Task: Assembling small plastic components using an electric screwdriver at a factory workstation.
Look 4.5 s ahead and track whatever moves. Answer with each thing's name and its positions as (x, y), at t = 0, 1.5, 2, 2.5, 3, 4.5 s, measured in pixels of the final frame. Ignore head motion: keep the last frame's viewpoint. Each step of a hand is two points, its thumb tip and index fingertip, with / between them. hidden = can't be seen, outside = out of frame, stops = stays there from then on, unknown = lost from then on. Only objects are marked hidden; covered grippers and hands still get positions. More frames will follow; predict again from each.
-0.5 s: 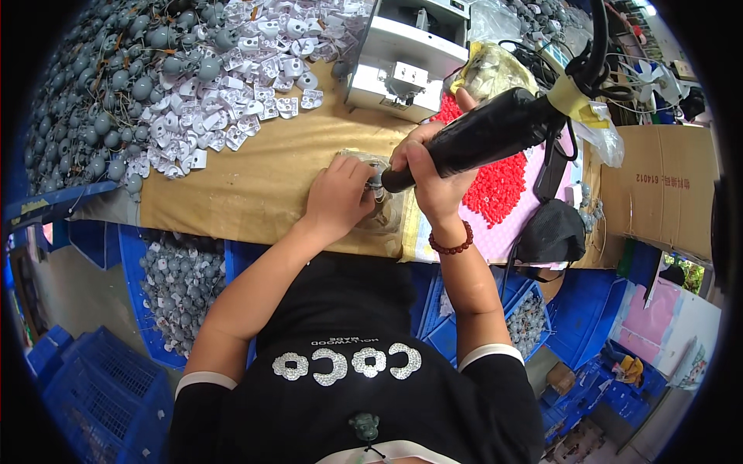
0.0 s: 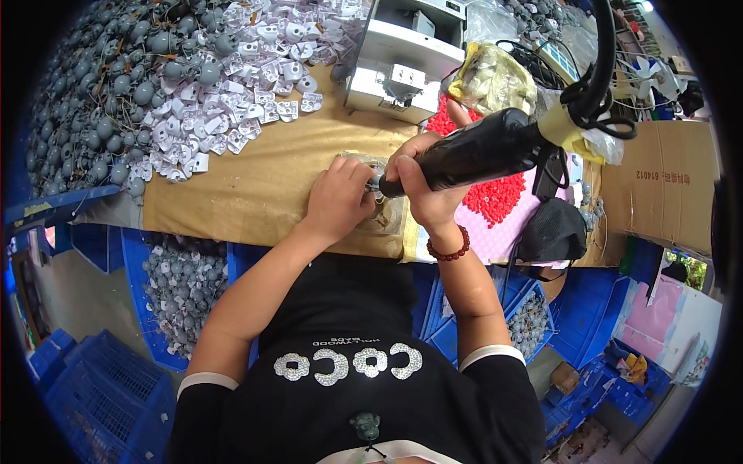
black electric screwdriver: (474, 152) (469, 114) (447, 123) stops
gray ball assembly with white plate: (375, 184) (377, 184) (376, 184) (219, 253) hidden hidden
left hand: (366, 193)/(372, 176) (368, 199)/(372, 176) (367, 198)/(370, 178) (222, 254)/(225, 231) (369, 114)/(349, 98) (367, 202)/(376, 189)
right hand: (389, 162)/(441, 105) (452, 122)/(473, 112) (383, 161)/(383, 154) (460, 151)/(460, 145) (457, 155)/(453, 145) (400, 186)/(401, 183)

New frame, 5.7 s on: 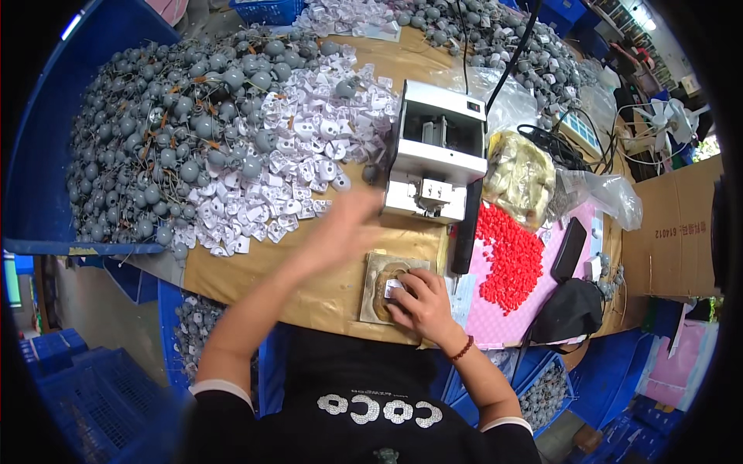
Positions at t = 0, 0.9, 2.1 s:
gray ball housing with wire: hidden (384, 337) (361, 323)
left hand: (372, 220)/(378, 189) (372, 350)/(402, 317) (369, 320)/(375, 316)
right hand: (397, 302)/(397, 295) (384, 306)/(384, 266) (405, 299)/(400, 292)

